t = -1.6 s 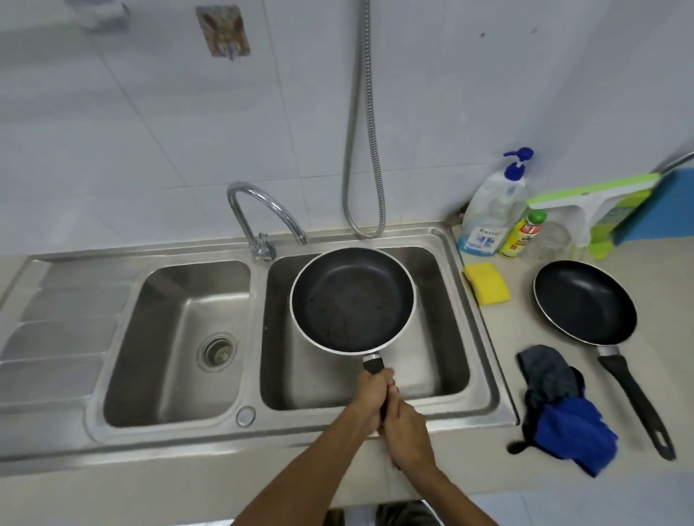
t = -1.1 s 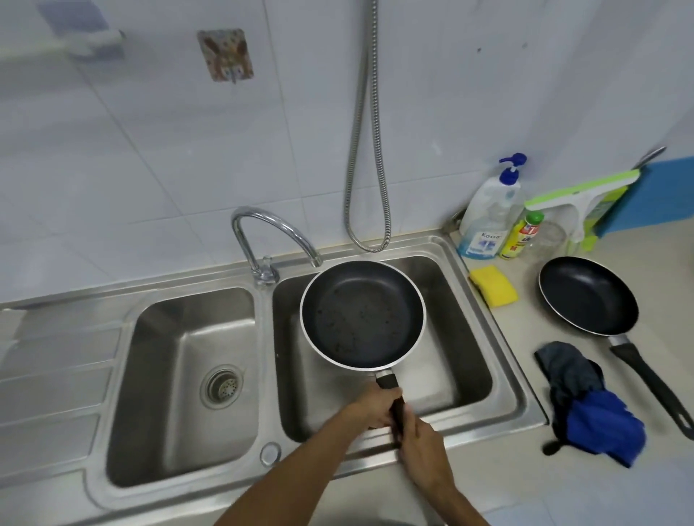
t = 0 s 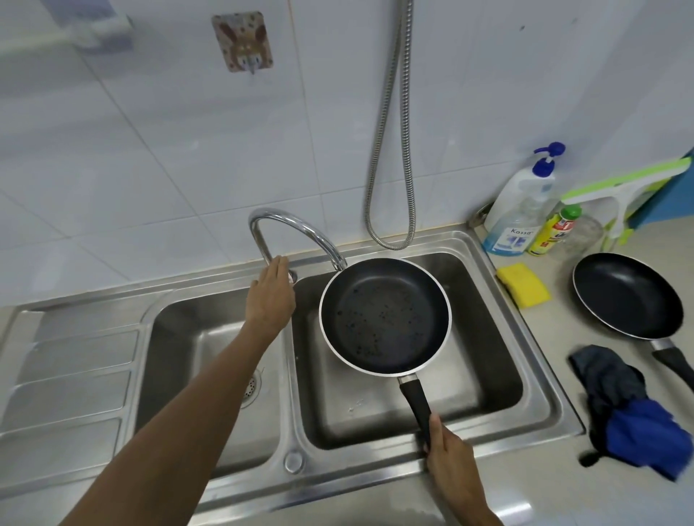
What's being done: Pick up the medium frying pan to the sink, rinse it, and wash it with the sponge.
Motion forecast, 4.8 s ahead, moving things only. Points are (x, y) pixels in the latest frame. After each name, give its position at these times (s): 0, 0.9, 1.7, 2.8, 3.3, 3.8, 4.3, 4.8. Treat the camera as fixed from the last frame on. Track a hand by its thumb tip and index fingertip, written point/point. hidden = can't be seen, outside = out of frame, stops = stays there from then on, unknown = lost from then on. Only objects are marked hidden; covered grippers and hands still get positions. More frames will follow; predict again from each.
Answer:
medium black frying pan with silver rim: (385, 317) (386, 317) (385, 317) (388, 323) (396, 316) (412, 314) (411, 318) (424, 313)
yellow sponge: (524, 285) (524, 285) (524, 285) (524, 285) (524, 285) (520, 281) (478, 287) (379, 318)
left hand: (286, 286)/(285, 268) (289, 300)/(283, 271) (311, 292)/(283, 254) (445, 404)/(446, 436) (429, 416)/(431, 429) (431, 419)/(430, 429) (425, 421)/(424, 432) (434, 428)/(431, 440)
right hand: (435, 416)/(422, 445) (438, 416)/(427, 453) (438, 419)/(427, 455) (451, 441)/(440, 465) (612, 395)/(621, 379) (528, 306)/(536, 283) (477, 298)/(481, 282) (393, 334)/(386, 327)

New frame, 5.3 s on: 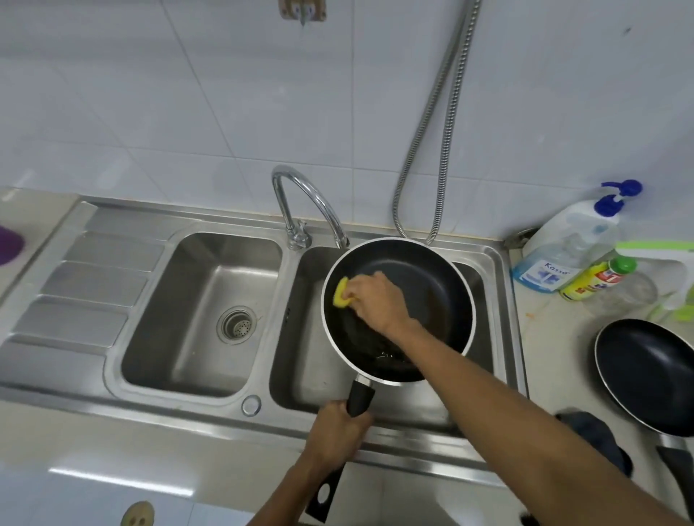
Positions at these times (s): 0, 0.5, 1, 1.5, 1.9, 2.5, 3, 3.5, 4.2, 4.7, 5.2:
medium black frying pan with silver rim: (399, 311) (388, 304) (379, 309) (365, 301) (400, 314) (406, 318) (389, 302) (379, 311) (374, 312) (387, 317) (365, 314)
yellow sponge: (344, 293) (341, 323) (383, 361) (399, 298) (352, 290) (345, 303) (376, 338) (414, 305) (401, 316) (338, 288) (384, 367)
left hand: (368, 419)/(358, 430) (354, 403)/(347, 414) (345, 407)/(338, 417) (337, 399)/(328, 412) (365, 409)/(351, 427) (376, 416)/(365, 431) (366, 392)/(349, 408) (357, 406)/(337, 423) (350, 407)/(332, 425) (358, 415)/(336, 438) (351, 404)/(335, 427)
right hand: (353, 303)/(343, 299) (355, 332)/(348, 332) (390, 362)/(385, 357) (412, 308)/(406, 293) (358, 292)/(353, 285) (360, 313)/(349, 310) (383, 349)/(378, 341) (428, 320)/(427, 302) (413, 326)/(414, 312) (343, 298)/(338, 291) (383, 380)/(388, 363)

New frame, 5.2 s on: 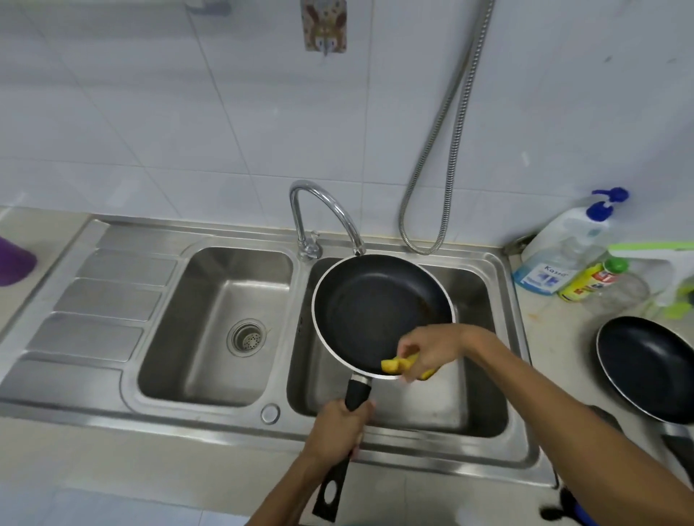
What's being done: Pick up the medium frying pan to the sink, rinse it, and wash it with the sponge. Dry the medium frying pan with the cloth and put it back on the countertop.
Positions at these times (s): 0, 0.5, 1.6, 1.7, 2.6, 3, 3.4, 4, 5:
medium black frying pan with silver rim: (383, 317) (379, 326) (410, 324) (412, 325) (415, 343) (413, 335) (416, 330) (394, 330) (429, 339)
yellow sponge: (404, 365) (426, 344) (542, 313) (546, 315) (549, 322) stops
blue and grey cloth: (577, 508) (577, 508) (577, 508) (577, 508) (619, 483) (523, 403) (396, 307) (371, 336) (443, 318)
left hand: (373, 404)/(361, 426) (375, 406)/(365, 424) (402, 407)/(395, 421) (403, 407)/(396, 423) (401, 425)/(393, 448) (397, 430)/(388, 448) (392, 427)/(377, 447) (380, 427)/(370, 450) (404, 432)/(391, 447)
right hand: (403, 379)/(405, 364) (422, 344)/(420, 338) (531, 330)/(546, 316) (539, 338)/(555, 321) (582, 471)/(604, 450) (479, 368)/(480, 342) (375, 312)/(364, 299) (347, 329)/(343, 313) (410, 314)/(404, 294)

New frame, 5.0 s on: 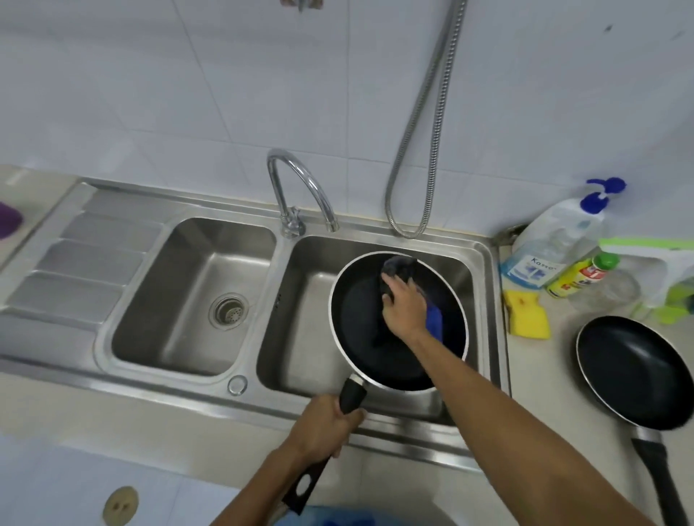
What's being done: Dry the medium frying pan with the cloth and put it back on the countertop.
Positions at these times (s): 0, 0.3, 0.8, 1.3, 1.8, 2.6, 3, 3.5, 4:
medium black frying pan with silver rim: (398, 322) (390, 320) (426, 323) (407, 319) (400, 309) (389, 311) (388, 301) (417, 317) (391, 313)
blue and grey cloth: (412, 302) (362, 351) (404, 282) (378, 386) (458, 293) (417, 288) (429, 336) (358, 310) (407, 358)
left hand: (362, 412)/(346, 426) (361, 409)/(345, 422) (387, 425)/(365, 434) (385, 413)/(363, 428) (374, 408)/(358, 424) (362, 414)/(348, 429) (368, 395)/(358, 406) (382, 424)/(368, 435) (366, 411)/(353, 428)
right hand: (387, 298)/(383, 277) (354, 358)/(336, 347) (391, 273)/(388, 256) (374, 346)/(365, 341) (439, 280)/(436, 269) (425, 257)/(425, 254) (446, 317)/(445, 318) (353, 308)/(356, 297) (401, 353)/(398, 349)

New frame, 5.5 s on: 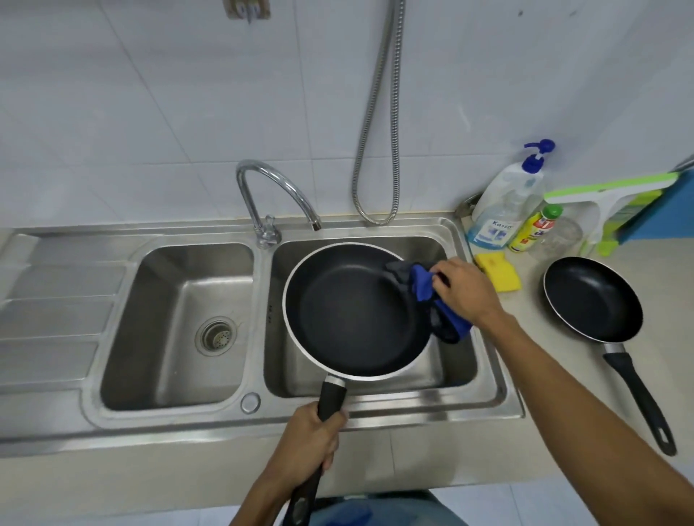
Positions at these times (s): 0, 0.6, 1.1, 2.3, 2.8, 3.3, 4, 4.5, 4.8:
medium black frying pan with silver rim: (358, 311) (360, 303) (414, 314) (536, 285) outside outside outside outside outside
blue and grey cloth: (433, 299) (554, 377) (554, 371) (563, 387) stops
left hand: (344, 413)/(330, 428) (364, 406)/(352, 430) (426, 415)/(425, 435) (580, 384)/(598, 428) outside outside outside outside outside
right hand: (437, 279)/(435, 276) (567, 367)/(572, 360) (542, 383)/(567, 356) (616, 428)/(595, 486) outside outside outside outside outside

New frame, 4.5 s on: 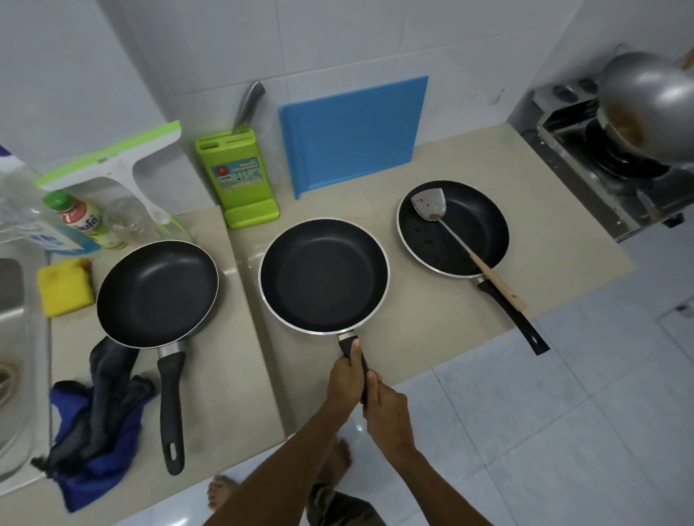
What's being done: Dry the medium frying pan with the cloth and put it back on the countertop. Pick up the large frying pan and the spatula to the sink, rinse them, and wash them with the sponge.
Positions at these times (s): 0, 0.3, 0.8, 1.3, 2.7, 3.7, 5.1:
medium black frying pan with silver rim: (324, 275) (324, 273) (324, 269) (323, 269) (324, 270) (348, 265) (348, 265)
large black frying pan: (452, 229) (452, 229) (452, 229) (452, 229) (452, 229) (452, 229) (442, 210)
metal spatula with wooden handle: (467, 249) (467, 249) (467, 249) (467, 249) (467, 249) (467, 249) (457, 234)
left hand: (356, 343)/(368, 375) (356, 340)/(368, 372) (355, 334)/(365, 368) (351, 337)/(362, 371) (358, 342)/(355, 369) (516, 291)/(480, 300) (482, 275)/(506, 293)
right hand: (369, 380)/(358, 400) (370, 375)/(358, 395) (369, 369)/(357, 386) (362, 372)/(352, 388) (366, 380)/(363, 396) (541, 310)/(546, 306) (510, 324)/(508, 339)

